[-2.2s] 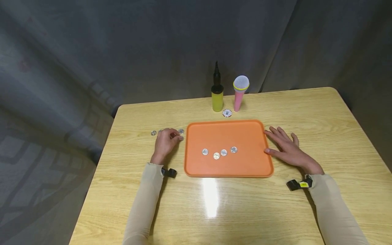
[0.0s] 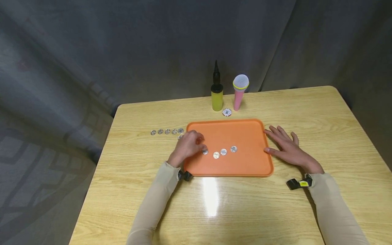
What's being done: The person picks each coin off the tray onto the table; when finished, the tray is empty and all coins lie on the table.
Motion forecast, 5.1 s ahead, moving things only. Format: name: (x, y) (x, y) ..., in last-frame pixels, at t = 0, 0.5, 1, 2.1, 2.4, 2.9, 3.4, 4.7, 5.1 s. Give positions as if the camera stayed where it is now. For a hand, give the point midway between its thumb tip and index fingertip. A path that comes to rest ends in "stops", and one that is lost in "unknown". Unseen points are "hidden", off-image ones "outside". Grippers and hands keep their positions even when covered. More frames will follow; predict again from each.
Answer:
silver coin: (205, 152) (205, 152) (205, 151) (206, 150) (205, 151) (206, 150) (203, 148) (182, 143) (174, 142)
left hand: (207, 144) (208, 149) (208, 149) (208, 152) (207, 151) (206, 150) (203, 147) (180, 141) (171, 141)

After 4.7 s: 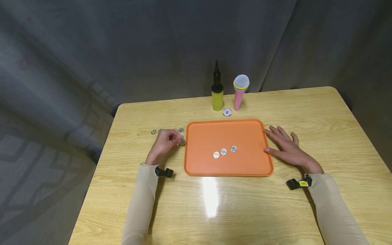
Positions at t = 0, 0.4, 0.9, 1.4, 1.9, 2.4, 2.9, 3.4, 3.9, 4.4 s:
silver coin: (183, 142) (174, 142) (173, 141) (173, 138) stops
left hand: (181, 141) (171, 140) (171, 140) (174, 138) (175, 138) (172, 135) (177, 131) (189, 132) (202, 136) (215, 141)

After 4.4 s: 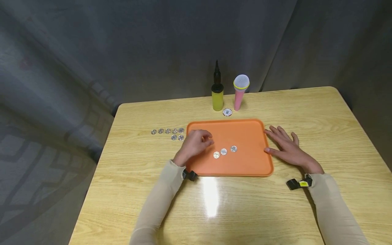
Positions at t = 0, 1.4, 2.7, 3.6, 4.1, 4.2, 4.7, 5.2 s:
pale gold-tinted coin: (216, 155) (217, 155) (216, 154) (202, 145) (194, 142) (193, 142) (185, 140) (176, 139)
left hand: (215, 141) (220, 157) (217, 152) (202, 144) (195, 141) (194, 140) (184, 138) (175, 137)

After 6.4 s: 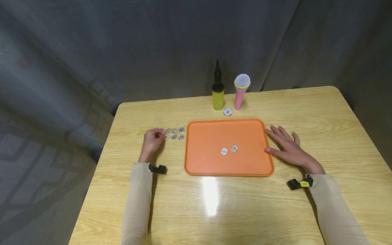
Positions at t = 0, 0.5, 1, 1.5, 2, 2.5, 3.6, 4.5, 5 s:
left hand: (166, 137) (168, 137) (168, 137) (167, 132) (177, 130) (194, 132) (225, 142) (229, 152) (228, 152)

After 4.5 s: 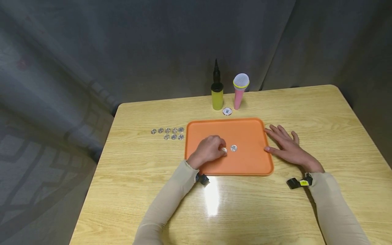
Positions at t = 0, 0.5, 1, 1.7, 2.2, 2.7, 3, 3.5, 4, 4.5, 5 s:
silver coin: (224, 150) (224, 151) (224, 150) (224, 151) (221, 149) (217, 145) (211, 144) (201, 141) (191, 140) (182, 140) (170, 139)
left hand: (228, 152) (227, 151) (227, 151) (225, 151) (222, 149) (217, 144) (211, 142) (201, 140) (191, 138) (180, 139) (167, 139)

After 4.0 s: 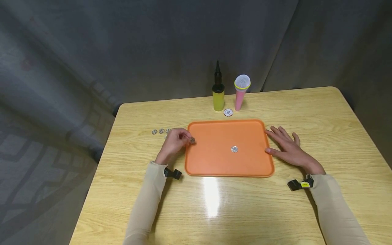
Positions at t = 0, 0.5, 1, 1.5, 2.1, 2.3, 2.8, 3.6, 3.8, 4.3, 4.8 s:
silver coin: (192, 141) (183, 141) (170, 140) (160, 139) stops
left hand: (191, 139) (181, 140) (168, 139) (158, 139) (158, 138) (160, 137) (161, 137) (160, 133) (164, 132) (179, 131) (198, 133)

